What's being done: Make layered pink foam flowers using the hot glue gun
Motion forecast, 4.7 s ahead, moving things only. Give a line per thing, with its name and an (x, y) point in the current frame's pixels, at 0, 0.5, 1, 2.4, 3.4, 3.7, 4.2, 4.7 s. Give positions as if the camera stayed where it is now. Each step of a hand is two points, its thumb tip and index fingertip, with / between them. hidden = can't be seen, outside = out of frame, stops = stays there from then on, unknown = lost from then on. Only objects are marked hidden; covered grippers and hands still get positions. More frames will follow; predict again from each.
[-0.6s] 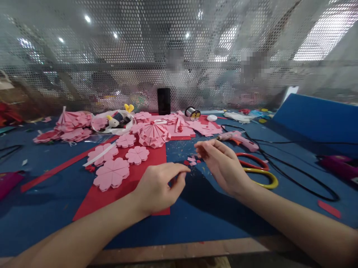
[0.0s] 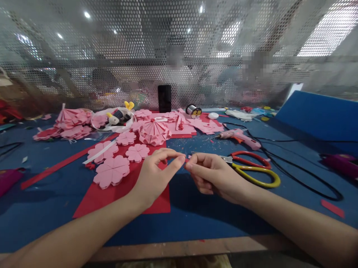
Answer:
length of clear fishing line: (187, 157) (186, 162) (187, 163) (189, 168) (188, 168) (188, 168) (188, 160) (185, 155)
left hand: (181, 156)/(183, 159) (185, 162)/(187, 165) (186, 164)/(186, 168) (187, 169)/(185, 173) (188, 172)/(187, 175) (189, 172)/(186, 176) (188, 159)/(186, 167) (186, 154)/(185, 162)
right hand: (186, 168)/(192, 170) (182, 171)/(189, 174) (183, 172)/(188, 178) (192, 162)/(187, 159) (192, 163)/(186, 163) (192, 164)/(186, 165) (193, 161)/(191, 163) (195, 156)/(185, 147)

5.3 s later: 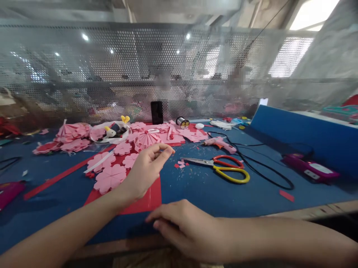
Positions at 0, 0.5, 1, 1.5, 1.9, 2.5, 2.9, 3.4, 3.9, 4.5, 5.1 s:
red and yellow handled scissors: (220, 165) (220, 165) (227, 157) (210, 157) stops
small pink foam rectangle: hidden hidden hidden hidden hidden hidden (188, 161) (179, 153) (179, 153) (179, 179) (179, 179)
length of clear fishing line: (174, 152) (176, 166) (174, 167) (168, 162) (167, 160) (168, 161) (168, 161) (168, 161) (168, 161) (170, 164) (182, 188)
left hand: (173, 148)/(173, 154) (175, 165)/(176, 170) (171, 165)/(172, 171) (166, 158)/(167, 166) (165, 156)/(167, 164) (165, 157)/(167, 165) (165, 157)/(168, 164) (166, 158)/(167, 165) (165, 158)/(168, 165) (168, 162)/(170, 168) (180, 188)/(182, 194)
right hand: (157, 228)/(147, 231) (191, 174)/(202, 180) (198, 157)/(194, 156) (180, 162)/(182, 163) (179, 161)/(179, 163) (179, 160)/(182, 164) (187, 160)/(184, 160) (180, 149)/(174, 152) (177, 153)/(180, 155) (184, 169)/(185, 174) (218, 145)/(225, 150)

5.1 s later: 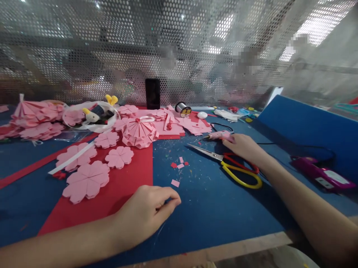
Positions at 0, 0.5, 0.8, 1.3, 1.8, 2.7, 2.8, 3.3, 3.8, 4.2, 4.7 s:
pink hot glue gun: (225, 136) (229, 131) (226, 124) (202, 149) (193, 155) (194, 154) (194, 154) (191, 156) (213, 140) (216, 137) (211, 144)
length of clear fishing line: (180, 201) (174, 192) (169, 187) (168, 191) (171, 194) (169, 195) (169, 195) (169, 196) (169, 192) (171, 192) (171, 187)
left hand: (177, 202)/(179, 208) (171, 191)/(173, 199) (166, 187)/(169, 192) (164, 190)/(166, 195) (165, 196)/(170, 195) (154, 192)/(171, 185) (155, 192)/(171, 186) (154, 194)/(170, 187) (158, 193)/(169, 186) (170, 191)/(174, 192) (168, 189)/(172, 192)
right hand: (223, 141)/(230, 147) (229, 136)/(233, 138) (233, 130)/(234, 121) (204, 156)/(214, 156) (198, 161)/(204, 164) (201, 159)/(201, 161) (201, 159)/(201, 160) (202, 156)/(192, 152) (211, 146)/(210, 131) (214, 143)/(220, 134) (178, 195)/(172, 181)

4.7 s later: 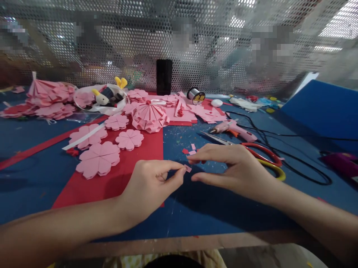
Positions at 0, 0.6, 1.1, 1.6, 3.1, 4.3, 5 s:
pink hot glue gun: (233, 129) (233, 129) (233, 129) (233, 129) (231, 127) (209, 136) (206, 138)
length of clear fishing line: (185, 170) (186, 167) (186, 172) (186, 173) (184, 177) stops
left hand: (183, 172)/(186, 176) (183, 169)/(186, 170) (178, 177)/(182, 176) (172, 180)/(181, 177) stops
right hand: (194, 178)/(187, 164) (195, 164)/(192, 169) (195, 163)/(194, 168) (194, 162)/(192, 167) (230, 131)/(236, 133) (216, 143)/(217, 138) (217, 143)/(214, 140)

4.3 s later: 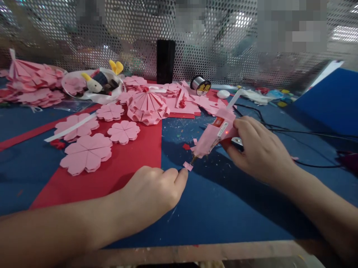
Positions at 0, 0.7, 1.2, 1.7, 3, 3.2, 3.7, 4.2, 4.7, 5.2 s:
right hand: (223, 139)/(225, 133) (225, 138)/(221, 135) (224, 137)/(219, 132) (224, 136)/(216, 131) (223, 135)/(216, 131) (226, 134)/(220, 130) (228, 134)/(222, 130) (233, 136)/(227, 134) (226, 139)/(225, 135) (230, 138)/(223, 134)

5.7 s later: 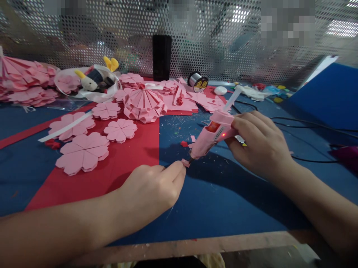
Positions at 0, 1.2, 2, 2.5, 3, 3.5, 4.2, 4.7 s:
pink hot glue gun: (215, 131) (258, 101) (252, 118) stops
small pink foam rectangle: (186, 163) (185, 164) (189, 144) (200, 127) (224, 162) (227, 172) (227, 184) (226, 183)
length of clear fishing line: (184, 172) (182, 169) (185, 143) (195, 128) (215, 159) (217, 168) (234, 195) (230, 196)
left hand: (173, 175)/(184, 168) (165, 175)/(174, 173) (180, 142)/(179, 146) (199, 125)/(182, 138) (222, 159)/(184, 167) (226, 166)/(186, 172) (231, 177)/(193, 179) (228, 173)/(187, 181)
right hand: (229, 133)/(222, 130) (256, 113)/(260, 111) (259, 105)/(255, 100) (211, 129)/(201, 128) (216, 164)/(208, 153) (218, 170)/(215, 165) (212, 179)/(219, 179) (214, 178)/(222, 183)

